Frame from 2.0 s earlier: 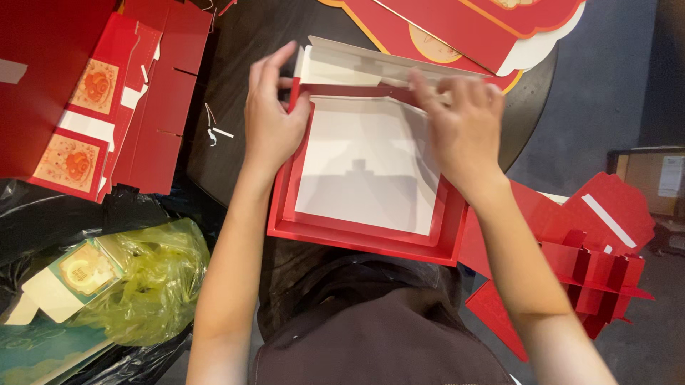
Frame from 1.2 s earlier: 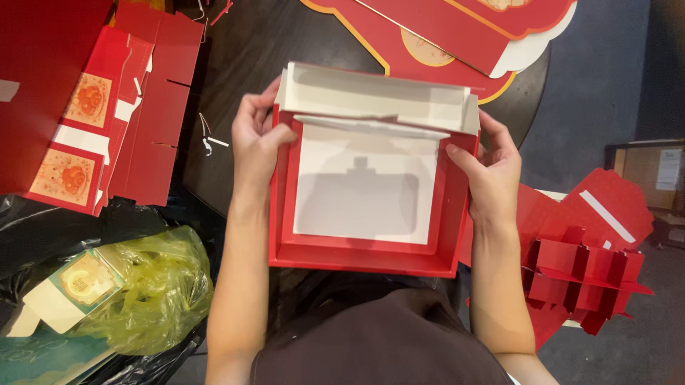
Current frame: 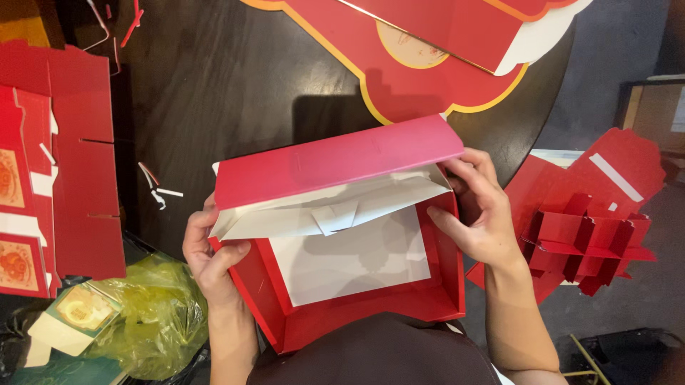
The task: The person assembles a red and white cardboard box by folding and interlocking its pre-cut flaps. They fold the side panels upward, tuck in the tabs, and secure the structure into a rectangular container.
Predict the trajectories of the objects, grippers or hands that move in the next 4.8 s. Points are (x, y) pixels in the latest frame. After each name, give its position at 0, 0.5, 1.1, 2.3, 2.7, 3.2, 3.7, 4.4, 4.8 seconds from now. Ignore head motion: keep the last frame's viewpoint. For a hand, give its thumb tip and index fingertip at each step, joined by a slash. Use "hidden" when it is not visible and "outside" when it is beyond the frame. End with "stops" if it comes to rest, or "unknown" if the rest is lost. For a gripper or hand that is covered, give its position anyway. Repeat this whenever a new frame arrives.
red and white cardboard box: (345, 237) (344, 237) (347, 237) (351, 249) (360, 249) (357, 256) (358, 276) (350, 271) (360, 266)
left hand: (240, 251)/(227, 211) (236, 247)/(221, 225) (235, 243)/(222, 241) (249, 230)/(218, 187) (247, 239)/(224, 222) (249, 236)/(226, 234) (249, 246)/(258, 225) (280, 272)/(268, 213) (311, 248)/(306, 208)
right hand: (432, 214)/(440, 157) (443, 218)/(443, 152) (437, 198)/(460, 114) (442, 197)/(454, 188) (435, 209)/(459, 137) (429, 200)/(435, 184) (434, 207)/(418, 183) (444, 208)/(418, 172) (423, 210)/(403, 181)

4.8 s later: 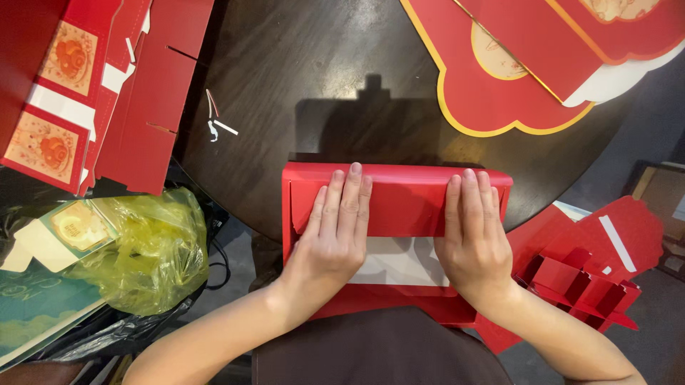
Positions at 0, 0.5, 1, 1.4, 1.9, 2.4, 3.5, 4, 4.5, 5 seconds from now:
left hand: (349, 218)/(360, 175) (358, 204)/(361, 168) (371, 175)/(380, 142) (366, 166)/(381, 139) (376, 159)/(396, 122) (375, 174)/(407, 140) (378, 176)/(378, 155) (389, 188)/(393, 166) (379, 207)/(395, 177) (390, 186)/(388, 164)
right hand: (465, 209)/(457, 176) (463, 192)/(456, 169) (462, 171)/(457, 147) (458, 171)/(453, 144) (466, 175)/(450, 138) (454, 177)/(448, 139) (456, 183)/(453, 164) (457, 203)/(453, 176) (421, 222)/(441, 188) (445, 175)/(435, 159)

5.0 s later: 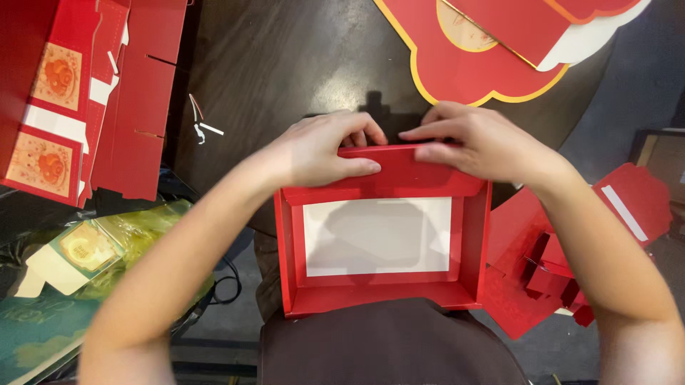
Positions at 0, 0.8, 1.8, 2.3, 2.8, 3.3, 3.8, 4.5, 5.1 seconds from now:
red and white cardboard box: (382, 230) (380, 227) (379, 225) (378, 225) (377, 220) (379, 221) (397, 221) (407, 233) (401, 228)
left hand: (372, 164)/(370, 144) (382, 164)/(366, 146) (340, 160)/(360, 136) (353, 167)/(358, 138) (330, 152)/(336, 141) (337, 164)/(354, 140) (300, 175)/(369, 142) (356, 204)/(391, 149) (380, 190)/(423, 153)
right hand: (425, 147)/(415, 134) (416, 157)/(409, 142) (423, 156)/(390, 133) (415, 167)/(389, 134) (438, 164)/(404, 131) (428, 176)/(401, 125) (488, 223)/(490, 95) (472, 204)/(480, 173) (480, 186)/(472, 176)

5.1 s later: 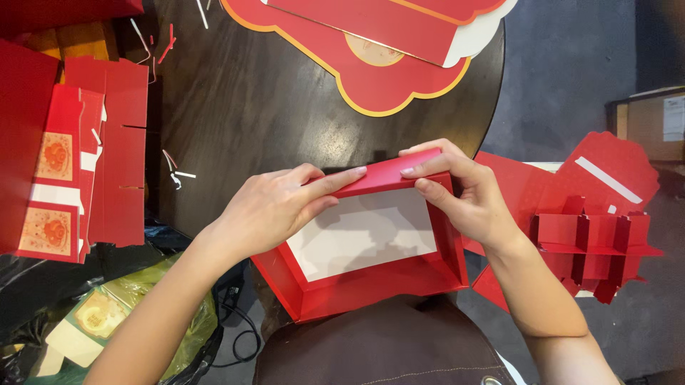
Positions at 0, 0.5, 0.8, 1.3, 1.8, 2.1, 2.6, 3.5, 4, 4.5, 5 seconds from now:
red and white cardboard box: (359, 235) (360, 236) (363, 235) (362, 234) (321, 176) (327, 176) (318, 182) (281, 136) (283, 136) (299, 148) (307, 148)
left hand: (336, 206)/(362, 167) (278, 205)/(297, 170) (281, 204)/(287, 177) (283, 199)/(286, 180) (325, 61)/(324, 43) (367, 274)/(359, 235) (321, 290)/(326, 279) (294, 232)/(297, 195) (305, 220)/(296, 193) (314, 238)/(312, 226) (257, 217)/(261, 198)
right hand: (419, 185)/(410, 178) (443, 161)/(434, 159) (449, 156)/(441, 154) (448, 157)/(441, 153) (422, 197)/(414, 142) (383, 274)/(382, 215) (418, 225)/(378, 206) (368, 187)/(359, 146) (343, 195)/(346, 166) (363, 193)/(374, 188) (323, 227)/(337, 221)

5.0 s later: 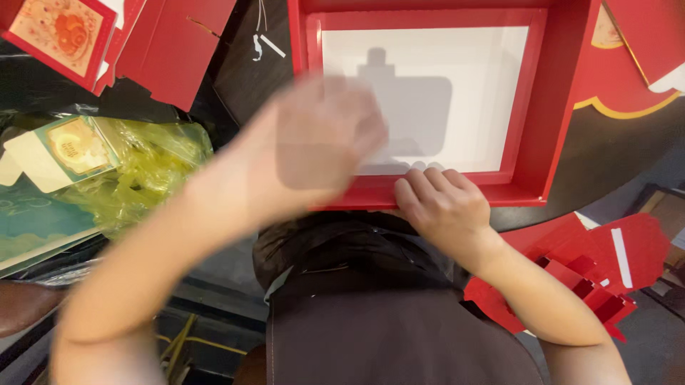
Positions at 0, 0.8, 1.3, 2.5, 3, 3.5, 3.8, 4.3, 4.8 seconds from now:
red and white cardboard box: (428, 98) (424, 91) (424, 100) (410, 104) (420, 109) (452, 144) (458, 184) (459, 236) (472, 155)
left hand: (347, 151)/(360, 130) (345, 175)/(323, 155) (353, 187)/(321, 177) (345, 194)/(311, 181) (340, 254)/(323, 205) (355, 235)/(352, 207) (354, 247)/(350, 232) (357, 268)/(358, 251) (356, 251)/(351, 229)
right hand: (393, 194)/(416, 197) (389, 197)/(407, 177) (356, 211)/(365, 190) (378, 204)/(369, 196) (381, 211)/(361, 198) (380, 235)/(374, 229) (375, 249)/(373, 239) (383, 270)/(378, 260) (394, 248)/(386, 232)

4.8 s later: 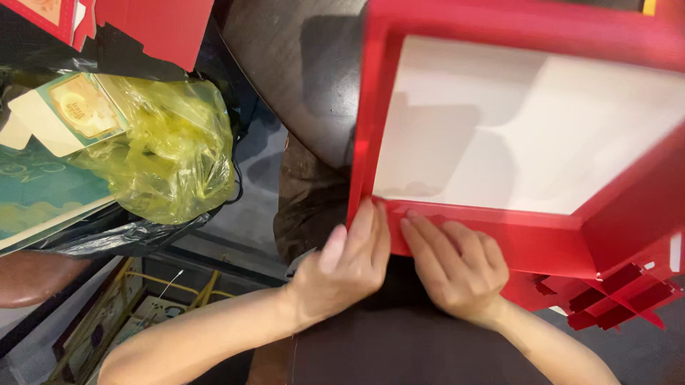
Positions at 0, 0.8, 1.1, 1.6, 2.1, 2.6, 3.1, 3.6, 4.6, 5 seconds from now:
red and white cardboard box: (519, 128) (523, 108) (511, 97) (485, 84) (502, 75) (528, 65) (566, 15) (483, 24) (431, 68) (416, 71)
left hand: (378, 236)/(373, 211) (391, 226)/(432, 207) (373, 199)/(424, 182) (374, 186)/(402, 165) (330, 151)/(351, 133) (400, 198)/(384, 151) (557, 312)/(600, 283) (385, 186)/(401, 138) (358, 195)/(407, 164) (397, 206)/(414, 196)
right hand: (421, 234)/(413, 216) (452, 231)/(466, 202) (489, 206)/(489, 194) (541, 196)/(491, 175) (520, 203)/(530, 180) (599, 207)/(643, 161) (567, 186)/(621, 118) (541, 188)/(580, 139) (460, 220)/(468, 190) (431, 196)/(440, 181)

